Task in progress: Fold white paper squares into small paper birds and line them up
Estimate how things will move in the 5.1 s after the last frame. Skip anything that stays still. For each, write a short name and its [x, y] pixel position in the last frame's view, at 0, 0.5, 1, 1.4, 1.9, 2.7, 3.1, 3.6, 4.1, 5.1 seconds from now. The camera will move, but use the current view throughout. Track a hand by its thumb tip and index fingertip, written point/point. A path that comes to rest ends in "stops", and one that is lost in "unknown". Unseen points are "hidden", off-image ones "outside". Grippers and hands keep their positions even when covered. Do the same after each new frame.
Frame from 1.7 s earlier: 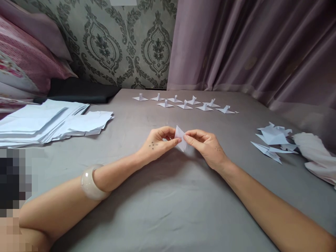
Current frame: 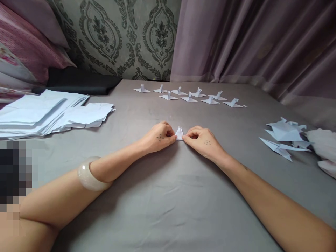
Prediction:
white folded paper bird: [180, 134] [179, 134] [180, 133] [181, 135] [181, 136] [180, 141] stops
left hand: [176, 137]/[172, 141] [176, 136]/[175, 136] [175, 140]/[182, 141] [171, 140]/[180, 139] [171, 135]/[177, 136] [177, 142]/[180, 140] [179, 139]/[180, 141] [178, 138]/[177, 142] [185, 139]/[181, 141] [184, 138]/[183, 143]
right hand: [184, 137]/[185, 142] [184, 137]/[186, 140] [189, 144]/[180, 141] [192, 146]/[183, 147] [185, 142]/[183, 139] [191, 148]/[182, 148] [186, 142]/[183, 143] [187, 139]/[184, 142] [188, 141]/[187, 138] [184, 135]/[185, 140]

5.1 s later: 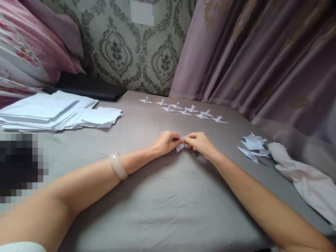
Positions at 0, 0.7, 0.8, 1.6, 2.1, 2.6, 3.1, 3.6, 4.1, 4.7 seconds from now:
white folded paper bird: [181, 144] [181, 144] [181, 144] [176, 138] [178, 139] [180, 140] [178, 143] stops
left hand: [184, 141]/[182, 145] [184, 141]/[182, 144] [184, 141]/[182, 144] [170, 138]/[174, 133] [171, 137]/[172, 136] [178, 140]/[177, 137] [179, 141]/[177, 142] stops

